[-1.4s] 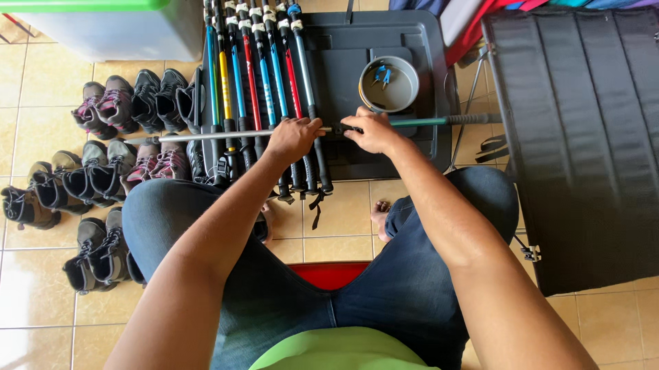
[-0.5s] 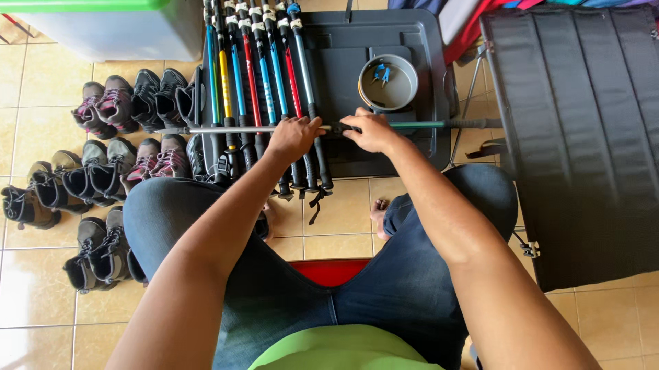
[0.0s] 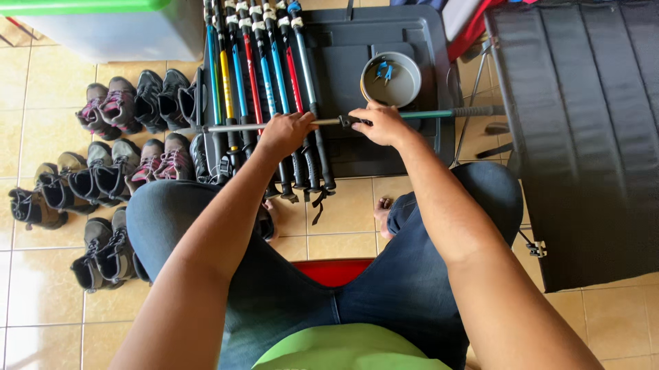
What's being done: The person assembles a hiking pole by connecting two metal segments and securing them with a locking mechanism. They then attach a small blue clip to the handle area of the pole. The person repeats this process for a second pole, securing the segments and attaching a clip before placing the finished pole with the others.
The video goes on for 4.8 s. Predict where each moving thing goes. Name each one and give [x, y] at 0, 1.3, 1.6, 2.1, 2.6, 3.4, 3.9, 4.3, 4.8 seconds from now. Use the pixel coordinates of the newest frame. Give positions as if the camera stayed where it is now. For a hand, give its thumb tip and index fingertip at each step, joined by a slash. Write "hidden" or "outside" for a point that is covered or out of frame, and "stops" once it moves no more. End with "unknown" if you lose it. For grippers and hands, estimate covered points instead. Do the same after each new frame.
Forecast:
teal telescopic hiking pole with black grip: [404, 116] [400, 118] [399, 118] [405, 120] [399, 118] [395, 118] [398, 116] [390, 122] [390, 119]
left hand: [316, 126]/[310, 122] [318, 127]/[315, 123] [320, 128]/[315, 123] [318, 129]/[300, 124] [321, 137]/[299, 139] [329, 136]/[315, 130] [315, 134]/[306, 129] [319, 137]/[310, 135] [324, 133]/[315, 130]
right hand: [353, 125]/[347, 115] [348, 126]/[342, 118] [344, 126]/[339, 118] [350, 127]/[346, 118] [346, 133]/[339, 122] [345, 133]/[339, 123] [347, 130]/[339, 118] [337, 137]/[331, 126] [336, 133]/[332, 123]

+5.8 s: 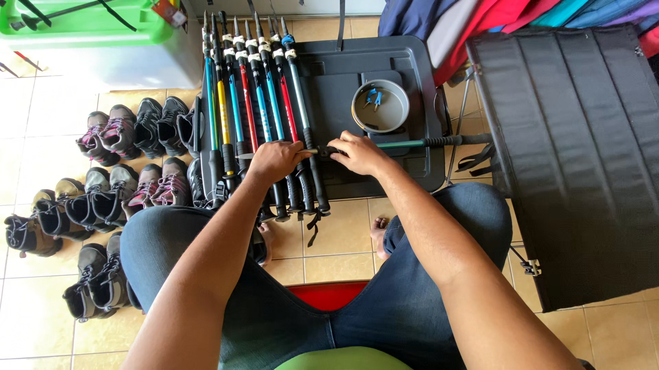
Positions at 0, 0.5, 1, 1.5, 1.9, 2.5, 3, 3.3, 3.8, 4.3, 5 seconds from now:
teal telescopic hiking pole with black grip: [382, 145] [382, 145] [382, 146] [383, 145] [378, 143] [378, 140] [384, 143] [382, 146] [379, 147] [380, 145] [373, 156]
right hand: [331, 156]/[328, 146] [331, 155]/[328, 146] [332, 155]/[329, 147] [335, 155]/[329, 146] [328, 158]/[322, 147] [327, 152]/[322, 142] [335, 151]/[331, 143] [334, 156]/[330, 147] [331, 155]/[326, 145] [334, 152]/[330, 147] [323, 163]/[319, 156]

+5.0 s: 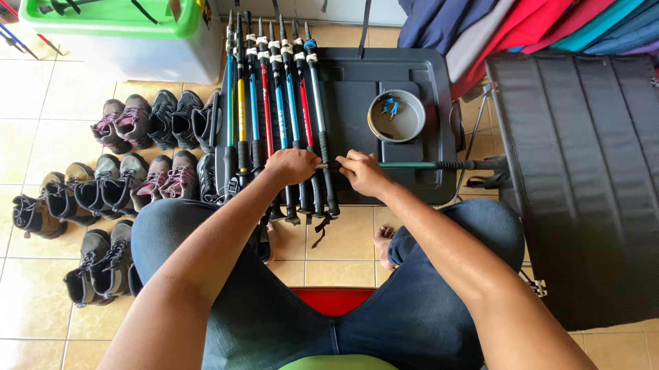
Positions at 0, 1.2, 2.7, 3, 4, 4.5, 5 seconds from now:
teal telescopic hiking pole with black grip: [389, 165] [409, 163] [410, 164] [410, 163] [411, 159] [407, 161] [406, 156]
left hand: [319, 156]/[316, 163] [321, 163]/[310, 156] [324, 158]/[320, 151] [313, 157]/[308, 150] [315, 156]/[313, 155] [314, 159]/[310, 156] [315, 167]/[312, 161]
right hand: [339, 168]/[335, 161] [355, 164]/[352, 157] [345, 170]/[355, 163] [355, 160]/[353, 151] [351, 168]/[354, 153] [352, 162]/[353, 154] [354, 163]/[355, 155]

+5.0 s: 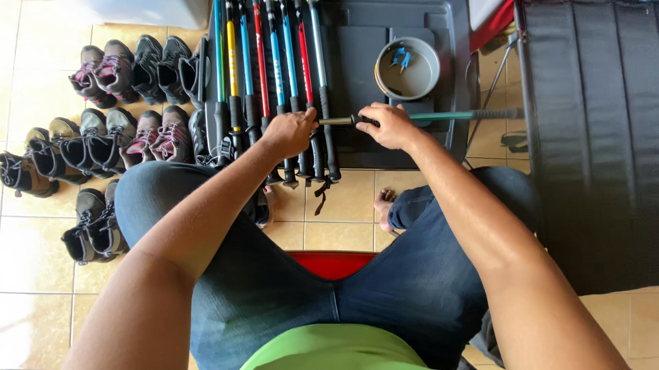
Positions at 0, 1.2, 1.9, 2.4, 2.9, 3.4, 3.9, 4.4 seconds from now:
teal telescopic hiking pole with black grip: [414, 116] [401, 124] [399, 117] [400, 118] [406, 120] [407, 116] stops
small blue locking clip: hidden hidden hidden hidden hidden hidden [403, 65] [398, 80]
left hand: [314, 127]/[311, 121] [333, 125]/[328, 116] [328, 117]/[331, 104] [338, 122]/[336, 110] [337, 130]/[339, 117] [337, 125]/[339, 113] [335, 120]/[340, 107] [338, 120]/[343, 106]
right hand: [357, 123]/[358, 114] [337, 129]/[341, 122] [355, 125]/[357, 113] [355, 125]/[356, 113] [354, 132]/[352, 116] [400, 61]/[413, 54] [400, 72]/[400, 57] [393, 88]/[393, 80]

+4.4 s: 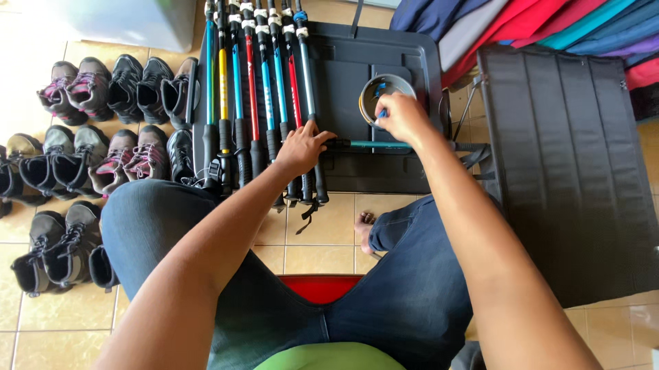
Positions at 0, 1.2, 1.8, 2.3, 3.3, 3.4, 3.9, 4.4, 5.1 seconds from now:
small blue locking clip: [383, 114] [344, 163] [347, 159] [340, 164] [337, 155] stops
right hand: [378, 121]/[379, 114] [337, 146]/[340, 155] [341, 150]/[338, 151] [335, 156]/[336, 153] [336, 154]/[343, 148] [336, 154]/[341, 149] [358, 134]/[361, 137] [367, 115]/[363, 98] [354, 122]/[353, 115]

